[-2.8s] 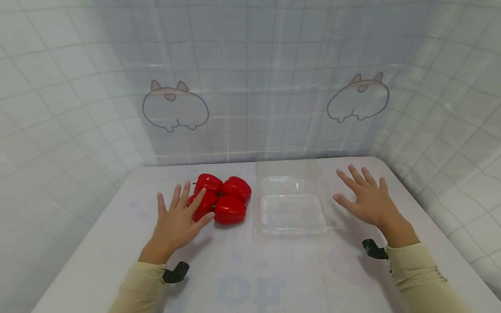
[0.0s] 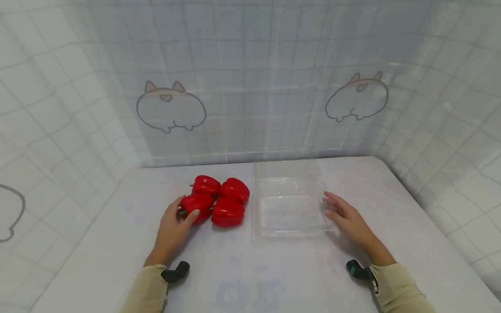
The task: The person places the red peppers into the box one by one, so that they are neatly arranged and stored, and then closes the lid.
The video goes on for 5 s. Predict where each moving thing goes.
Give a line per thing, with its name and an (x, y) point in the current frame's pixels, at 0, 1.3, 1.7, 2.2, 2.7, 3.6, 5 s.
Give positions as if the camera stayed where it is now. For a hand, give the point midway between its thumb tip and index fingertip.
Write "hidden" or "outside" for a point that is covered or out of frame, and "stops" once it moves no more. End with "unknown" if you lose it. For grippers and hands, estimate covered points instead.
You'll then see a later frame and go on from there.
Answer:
red bell pepper: (197, 207) (190, 201) (202, 188) (220, 186) (235, 182) (252, 180) (274, 184)
left hand: (183, 205) (173, 196) (184, 183) (207, 179) (223, 177) (246, 179) (267, 181)

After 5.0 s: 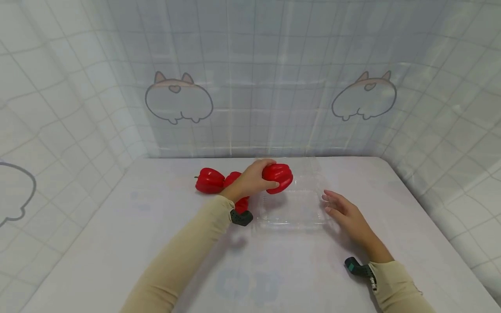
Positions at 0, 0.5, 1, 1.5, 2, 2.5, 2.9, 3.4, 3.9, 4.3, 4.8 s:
red bell pepper: (277, 178) (278, 182) (277, 186) (275, 189) (276, 193) (276, 192) (278, 191) stops
left hand: (270, 175) (272, 181) (272, 185) (272, 187) (273, 191) (273, 190) (273, 191) (272, 190) (272, 189) (265, 187) (238, 186)

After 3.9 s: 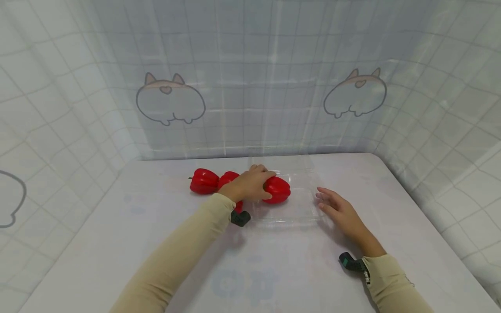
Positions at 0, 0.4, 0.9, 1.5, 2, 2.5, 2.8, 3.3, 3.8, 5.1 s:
red bell pepper: (237, 207) (237, 207) (237, 207) (237, 207) (237, 207) (237, 207) (227, 203) (226, 207) (224, 205) (258, 171)
left hand: (266, 188) (259, 186) (232, 186) (210, 185) (210, 193) (209, 198) (209, 202) (210, 206) (212, 201) (251, 166)

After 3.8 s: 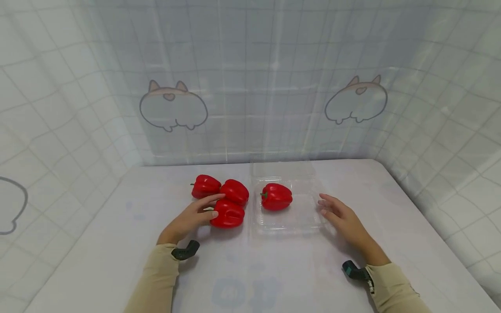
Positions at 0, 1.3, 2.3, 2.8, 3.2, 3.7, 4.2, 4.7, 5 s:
red bell pepper: (227, 214) (264, 179) (297, 178) (307, 178) (309, 184) (307, 188) (307, 192) stops
left hand: (213, 207) (253, 173) (289, 176) (300, 175) (302, 181) (300, 185) (298, 189) stops

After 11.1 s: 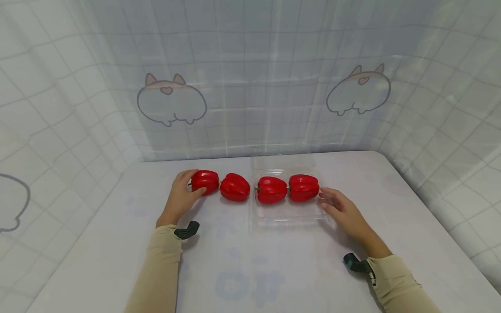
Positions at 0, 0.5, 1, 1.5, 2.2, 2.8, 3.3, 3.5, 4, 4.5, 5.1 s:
red bell pepper: (205, 182) (201, 182) (198, 176) (199, 172) (214, 170) (233, 172) (243, 177) (246, 180) (257, 186) (268, 193) (270, 203)
left hand: (193, 180) (188, 177) (183, 171) (185, 165) (205, 167) (224, 171) (234, 177) (238, 179) (251, 186) (260, 196) (263, 202)

